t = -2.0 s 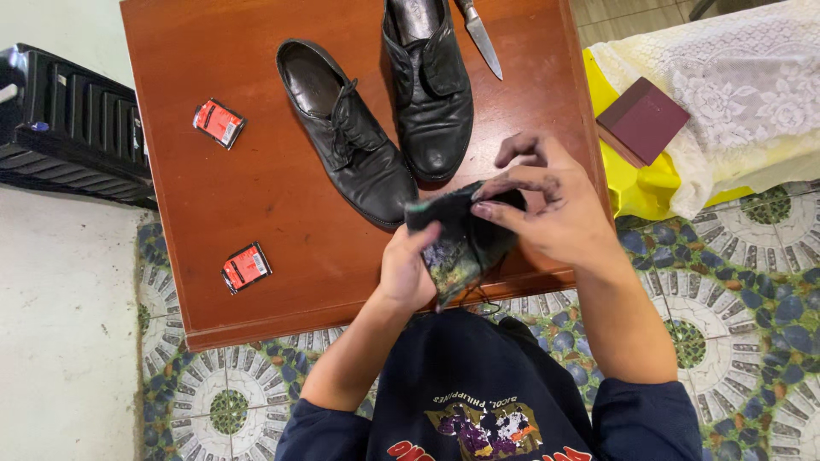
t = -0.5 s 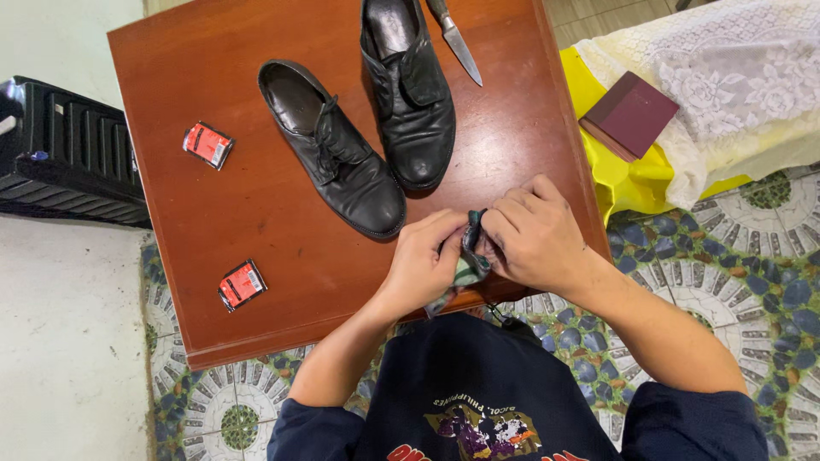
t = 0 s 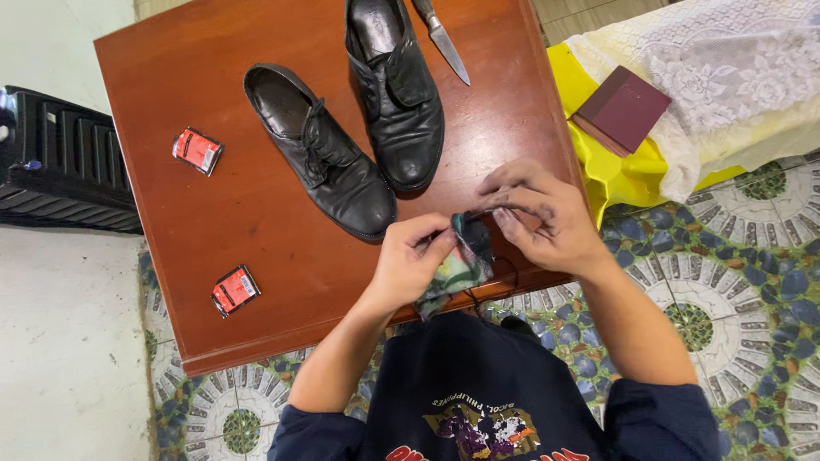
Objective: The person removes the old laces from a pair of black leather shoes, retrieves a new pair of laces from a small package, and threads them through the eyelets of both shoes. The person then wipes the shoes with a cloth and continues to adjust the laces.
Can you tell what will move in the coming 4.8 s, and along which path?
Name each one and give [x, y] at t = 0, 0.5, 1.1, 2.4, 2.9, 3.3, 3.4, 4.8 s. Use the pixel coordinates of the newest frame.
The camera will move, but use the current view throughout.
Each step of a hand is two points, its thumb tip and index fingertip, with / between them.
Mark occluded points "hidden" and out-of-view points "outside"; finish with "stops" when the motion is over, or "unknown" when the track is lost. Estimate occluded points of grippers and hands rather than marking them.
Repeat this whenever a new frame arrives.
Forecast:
floral cloth: [456, 265] [459, 274] [456, 297] [335, 293] [263, 265] [187, 302] [227, 287] [384, 229]
black shoelace: [502, 275] [488, 306] [502, 291] [552, 196] hidden hidden hidden [465, 212]
small red and black packet: [234, 291] [234, 291] [234, 291] [234, 291] [234, 291] [234, 291] [259, 318] hidden
left hand: [458, 233]/[467, 233] [461, 241]/[464, 251] [450, 235]/[457, 250] [300, 243]/[313, 254] [198, 264]/[209, 262] [110, 325]/[124, 300] [155, 288]/[171, 274] [326, 161]/[356, 148]
right hand: [498, 217]/[492, 207] [472, 235]/[465, 227] [483, 242]/[481, 242] unknown

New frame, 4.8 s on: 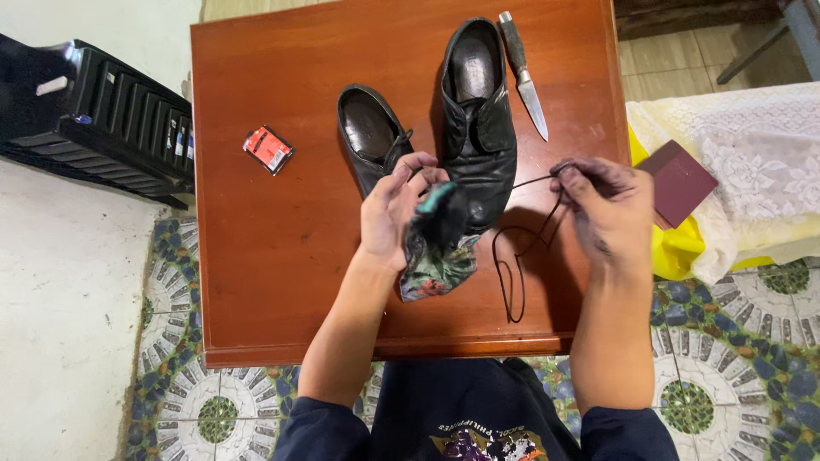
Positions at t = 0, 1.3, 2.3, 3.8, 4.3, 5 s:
floral cloth: [438, 243] [459, 238] [453, 247] [404, 228] [378, 228] [245, 185]
black shoelace: [519, 243] [494, 280] [492, 286] [644, 220] [618, 205] [531, 214]
left hand: [400, 167]/[428, 160] [451, 200]/[467, 185] [459, 209]/[463, 220] [386, 185]/[401, 186] [341, 191]/[362, 187] [168, 187]/[176, 159]
right hand: [559, 174]/[555, 169] [483, 214]/[489, 196] [481, 225]/[485, 206] outside [791, 250]/[787, 244] unknown

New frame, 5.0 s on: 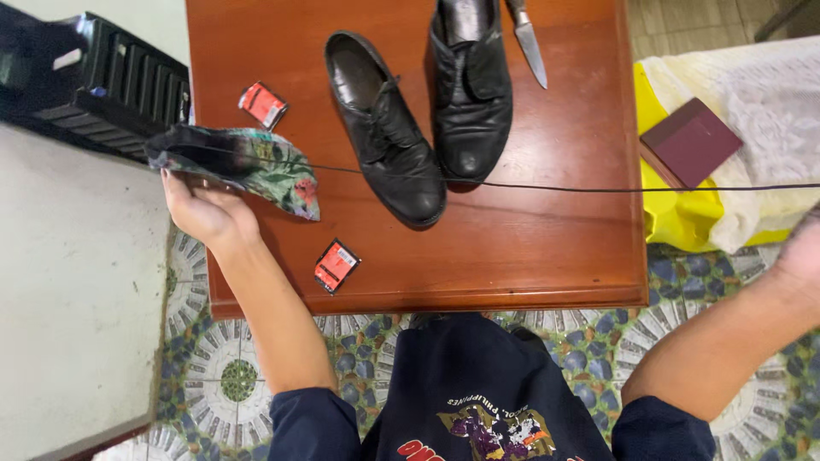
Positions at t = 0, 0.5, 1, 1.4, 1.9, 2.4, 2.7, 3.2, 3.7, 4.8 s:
floral cloth: [243, 164] [153, 144] [217, 139] [466, 209] [500, 193] [490, 195] [441, 170] [467, 203] [488, 236] [473, 259]
black shoelace: [538, 185] [463, 195] [485, 203] [533, 215] [545, 249] [533, 217] [521, 235] [521, 287] [529, 283] [508, 287]
left hand: [167, 168]/[173, 139] [76, 163]/[72, 122] [146, 124]/[169, 99] [425, 156]/[451, 136] [461, 138]/[480, 115] [457, 151]/[473, 131] [399, 128]/[419, 108] [439, 157]/[461, 140] [473, 192]/[497, 181] [498, 205]/[496, 213]

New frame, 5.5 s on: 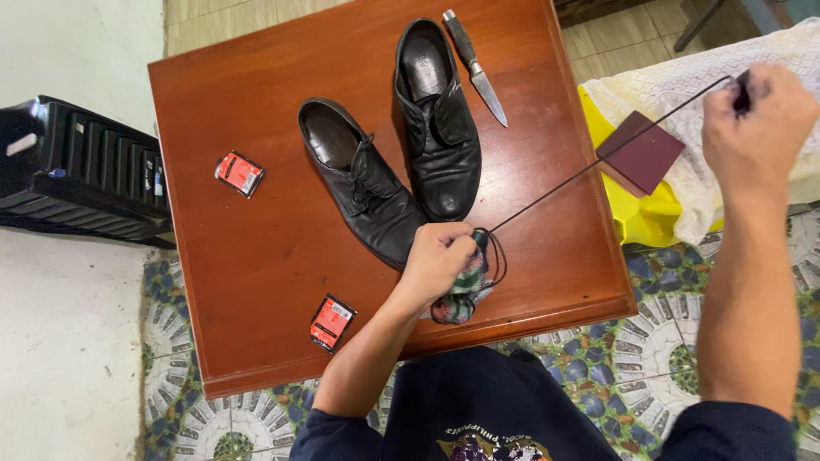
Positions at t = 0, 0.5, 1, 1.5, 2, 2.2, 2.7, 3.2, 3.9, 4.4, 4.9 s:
floral cloth: [464, 279] [441, 261] [399, 248] [428, 257] [434, 249] [422, 220] [447, 246] [442, 259] [446, 271] [444, 272] [435, 262]
black shoelace: [564, 183] [526, 199] [565, 199] [490, 225] [521, 201] [518, 224] [510, 294] [519, 292] [535, 280] [503, 160] [622, 185]
left hand: [465, 241]/[465, 259] [425, 214]/[427, 227] [365, 186]/[371, 195] [428, 217]/[431, 228] [416, 195]/[429, 192] [373, 184]/[386, 166] [406, 188]/[427, 180] [431, 206]/[441, 212] [438, 209]/[437, 227] [445, 215]/[441, 234] [446, 222]/[452, 241]
right hand: [724, 111]/[732, 117] [710, 158]/[713, 162] [808, 193]/[809, 193] [556, 235]/[552, 229] [526, 200]/[518, 206] [507, 275]/[494, 264] [428, 189]/[423, 173] [449, 206]/[452, 193] [451, 211]/[462, 204] [534, 135]/[552, 130] [812, 156]/[815, 173]

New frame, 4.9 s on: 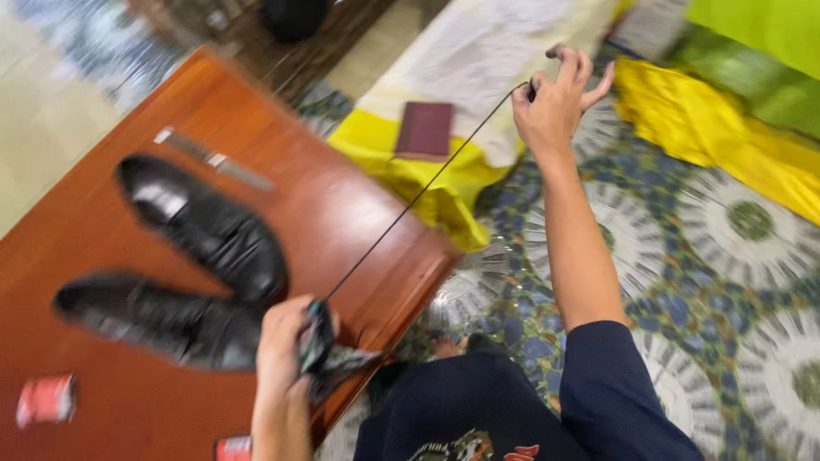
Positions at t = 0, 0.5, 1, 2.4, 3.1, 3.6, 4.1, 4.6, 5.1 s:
floral cloth: [327, 352] [293, 340] hidden [93, 448] outside stops
black shoelace: [420, 195] [440, 265] [500, 240] [282, 320] [204, 290] [221, 288] [213, 298] [237, 254] [227, 258]
black leather shoe with laces: [164, 320] [164, 320] [164, 320] [164, 320] [164, 320] [164, 320] [164, 320] [188, 319] [77, 315]
left hand: [306, 318]/[325, 327] [306, 302]/[322, 309] [278, 295]/[291, 298] [45, 433]/[38, 429] [173, 362]/[182, 353] [184, 351]/[186, 347] [150, 384]/[145, 373] [315, 346]/[307, 312] [198, 346]/[184, 332]
right hand: [525, 93]/[535, 102] [741, 140]/[747, 147] [755, 133]/[763, 137] [196, 314]/[195, 306] [237, 230]/[228, 212] [279, 227]/[272, 216] [270, 234]/[264, 209] [277, 205]/[267, 199] [284, 202]/[280, 203]

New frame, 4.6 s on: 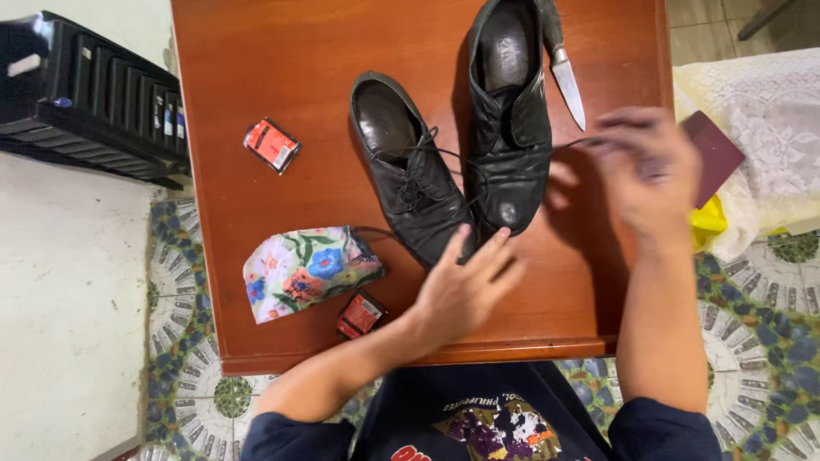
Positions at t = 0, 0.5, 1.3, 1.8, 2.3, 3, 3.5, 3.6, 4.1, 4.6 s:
black shoelace: [512, 160] [507, 159] [479, 160] [462, 160] [454, 165] [461, 173] [423, 168] [422, 172] [468, 188] [469, 175]
black leather shoe with laces: [410, 169] [348, 95] [356, 97] stops
unlaced black leather shoe: [509, 118] [509, 118] [522, 118] [513, 120] [508, 124] [507, 128] [517, 129] [519, 132] [509, 140] [507, 143]
left hand: [497, 290]/[516, 260] [410, 205]/[410, 185] [462, 168]/[467, 153] [450, 162]/[461, 143] [463, 172]/[461, 163] [469, 167]/[467, 162] [477, 168]/[477, 163] [481, 169]/[480, 165] [491, 192]/[477, 177] [465, 173]/[459, 177]
right hand: [603, 154]/[602, 141] [623, 164]/[616, 160] [507, 181]/[523, 153] [480, 182]/[494, 149] [482, 189]/[493, 160] [485, 194]/[494, 167] [489, 196]/[494, 172] [494, 195]/[497, 172] [496, 191]/[504, 178] [485, 191]/[491, 179]

